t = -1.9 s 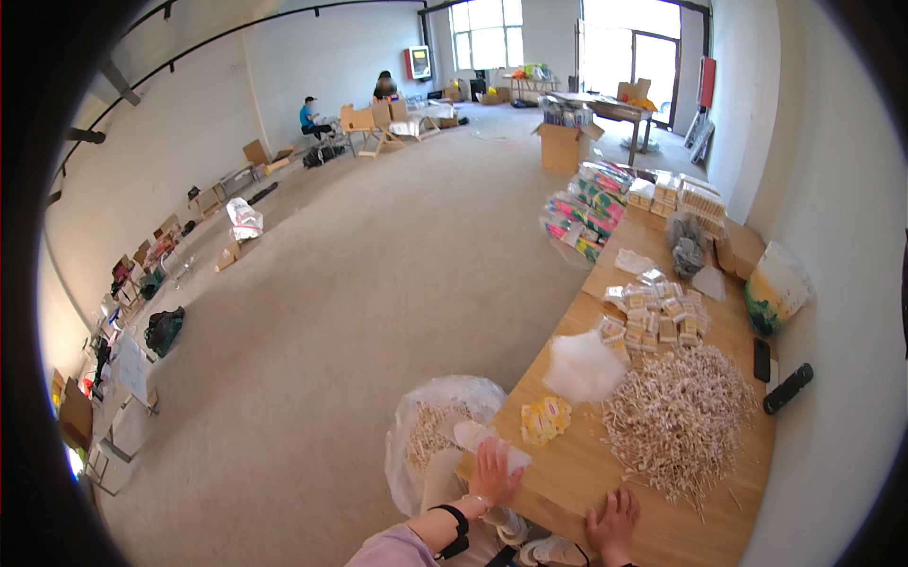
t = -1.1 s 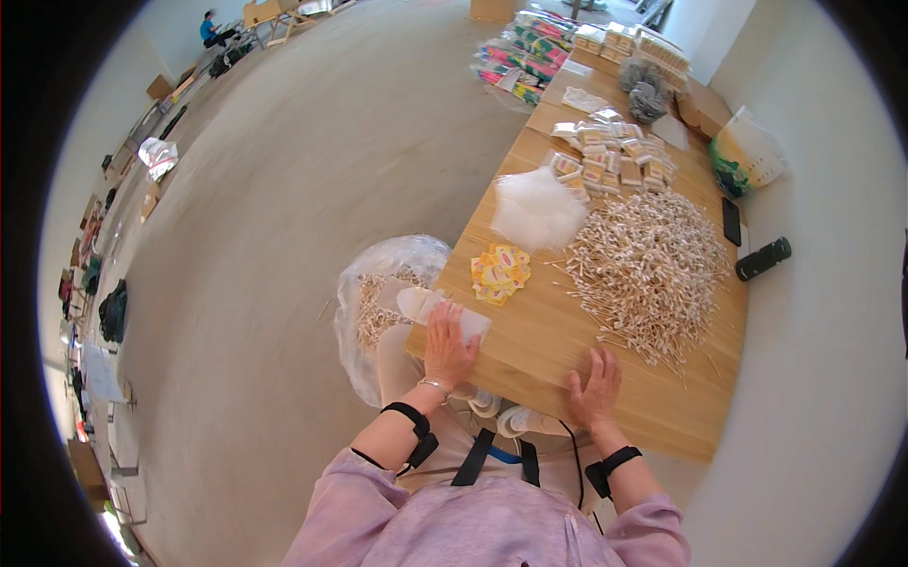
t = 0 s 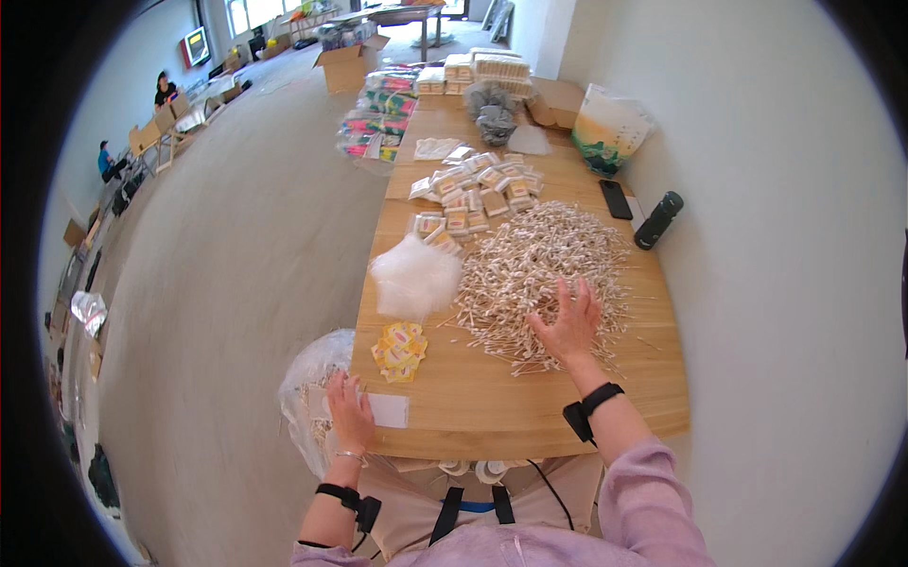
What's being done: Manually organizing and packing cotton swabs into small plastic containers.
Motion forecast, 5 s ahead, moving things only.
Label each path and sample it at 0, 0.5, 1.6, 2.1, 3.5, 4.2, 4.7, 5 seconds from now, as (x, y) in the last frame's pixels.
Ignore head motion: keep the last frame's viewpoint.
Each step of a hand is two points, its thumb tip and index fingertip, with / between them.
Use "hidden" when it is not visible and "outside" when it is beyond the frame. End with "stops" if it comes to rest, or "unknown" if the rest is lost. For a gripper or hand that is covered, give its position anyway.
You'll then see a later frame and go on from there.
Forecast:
left hand: (365, 399)/(359, 381) (493, 391)/(488, 362) (495, 391)/(487, 363) (501, 384)/(490, 352) (493, 382)/(490, 369) (494, 380)/(486, 364) (489, 387)/(482, 361) (488, 394)/(479, 369)
right hand: (534, 319)/(559, 284) (572, 291)/(579, 276) (594, 260)/(591, 256) (523, 305)/(531, 288) (602, 358)/(622, 355) (547, 342)/(575, 322) (501, 382)/(523, 348) (498, 392)/(517, 356)

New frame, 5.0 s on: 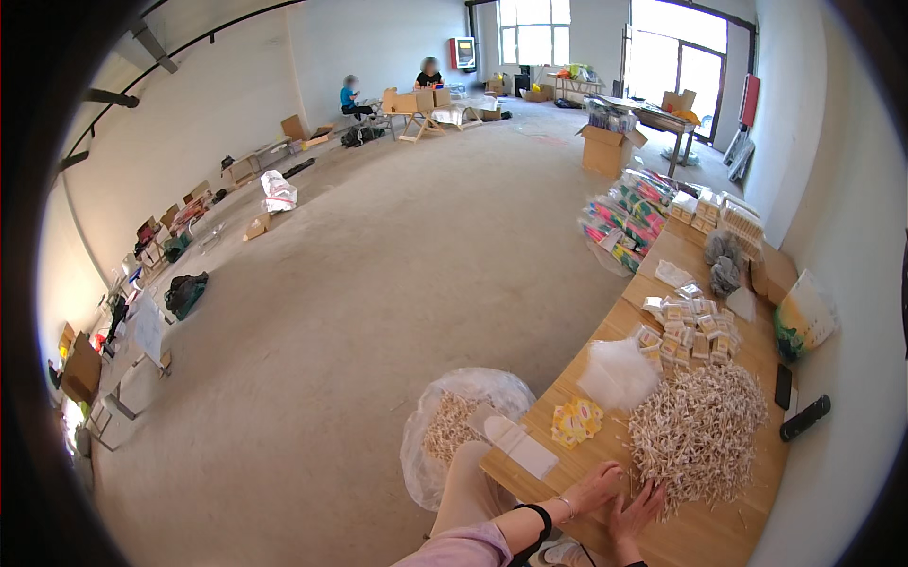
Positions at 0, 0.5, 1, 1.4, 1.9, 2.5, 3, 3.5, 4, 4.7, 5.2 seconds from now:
left hand: (611, 494)/(621, 471) (610, 494)/(620, 471) (611, 494)/(620, 471) (612, 493)/(621, 470) (608, 498)/(621, 480) (562, 474)/(570, 450) (567, 478)/(573, 457) (565, 479)/(570, 460) (567, 477)/(572, 457) (568, 473)/(573, 455) (556, 475)/(561, 457)

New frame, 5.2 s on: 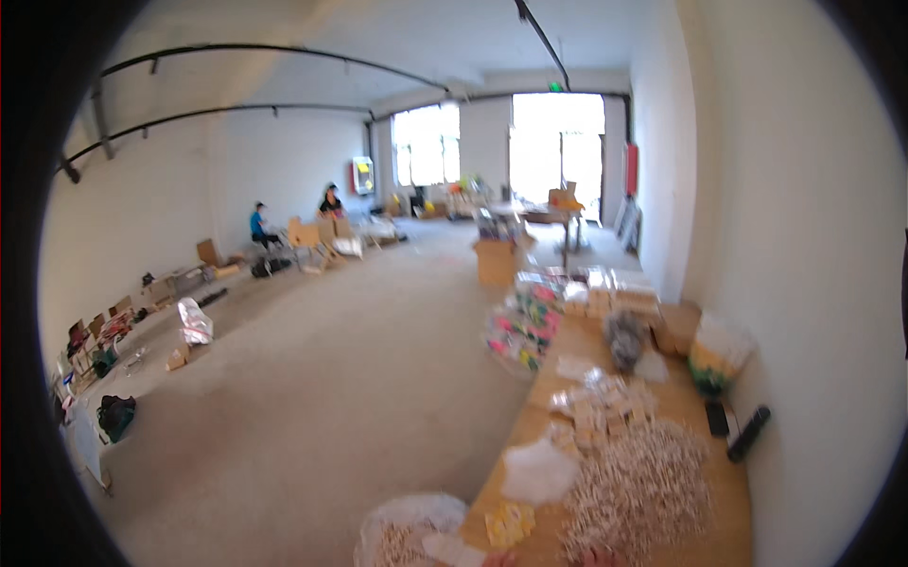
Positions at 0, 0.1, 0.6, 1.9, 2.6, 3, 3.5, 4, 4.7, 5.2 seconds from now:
left hand: outside/(513, 554) outside (508, 565)/(509, 552) (537, 563)/(537, 558) (552, 557)/(554, 544) (560, 546)/(559, 544) outside/(552, 556) outside/(555, 565) (543, 562)/(549, 551) (550, 564)/(554, 553)
right hand: (577, 561)/(586, 544) outside/(578, 566) outside/(584, 552) (580, 550)/(599, 539) (594, 562)/(599, 553) (590, 563)/(596, 553) (599, 554)/(602, 552) (572, 553)/(572, 550) outside outside/(585, 551)

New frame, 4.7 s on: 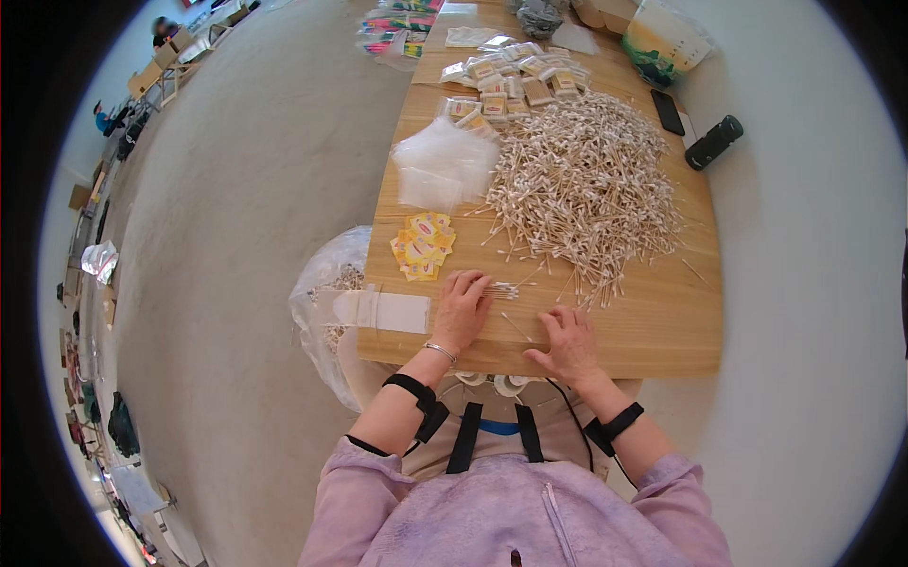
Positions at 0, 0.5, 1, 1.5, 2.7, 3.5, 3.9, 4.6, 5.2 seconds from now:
small bunch of cotton swabs: (501, 291) (514, 290) (519, 297) (510, 294) (506, 304) (506, 304) (509, 309) (476, 308) (491, 303)
left hand: (487, 298)/(489, 282) (495, 299)/(497, 283) (502, 300)/(504, 291) (507, 302)/(503, 277) (496, 271)/(497, 266) (484, 282)/(487, 278) (493, 298)/(498, 290) (455, 292)/(455, 277) (465, 290)/(466, 276)
right hand: (533, 348)/(543, 318) (533, 300)/(534, 276) (559, 306)/(561, 305) (527, 279)/(523, 266) (552, 283)/(551, 271) (521, 270)/(509, 259) (537, 298)/(533, 280) (477, 341)/(498, 291) (498, 326)/(511, 282)

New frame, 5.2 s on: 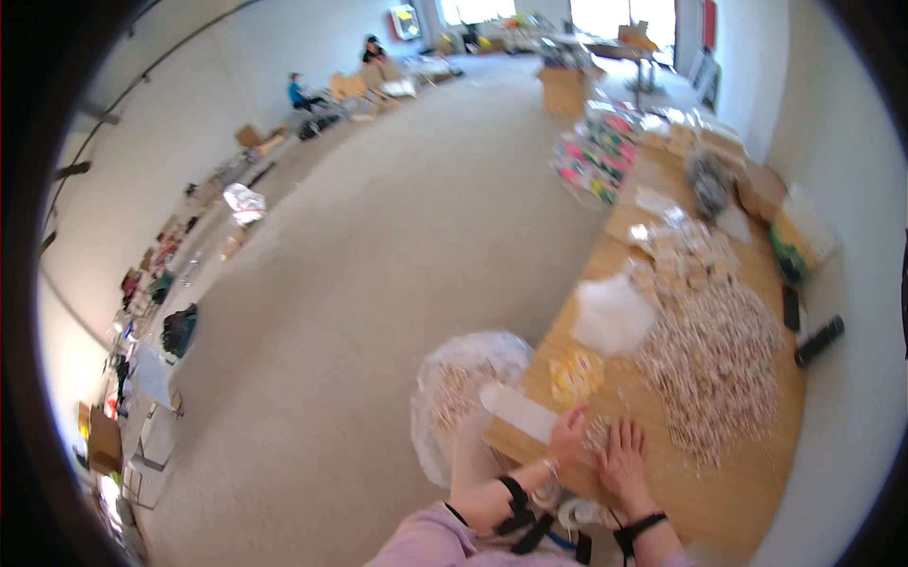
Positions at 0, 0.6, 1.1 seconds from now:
left hand: (580, 416)/(583, 405) (566, 401)/(573, 393) (577, 412)/(583, 403)
right hand: (594, 454)/(619, 422) (618, 438)/(621, 419) (618, 431)/(622, 416)

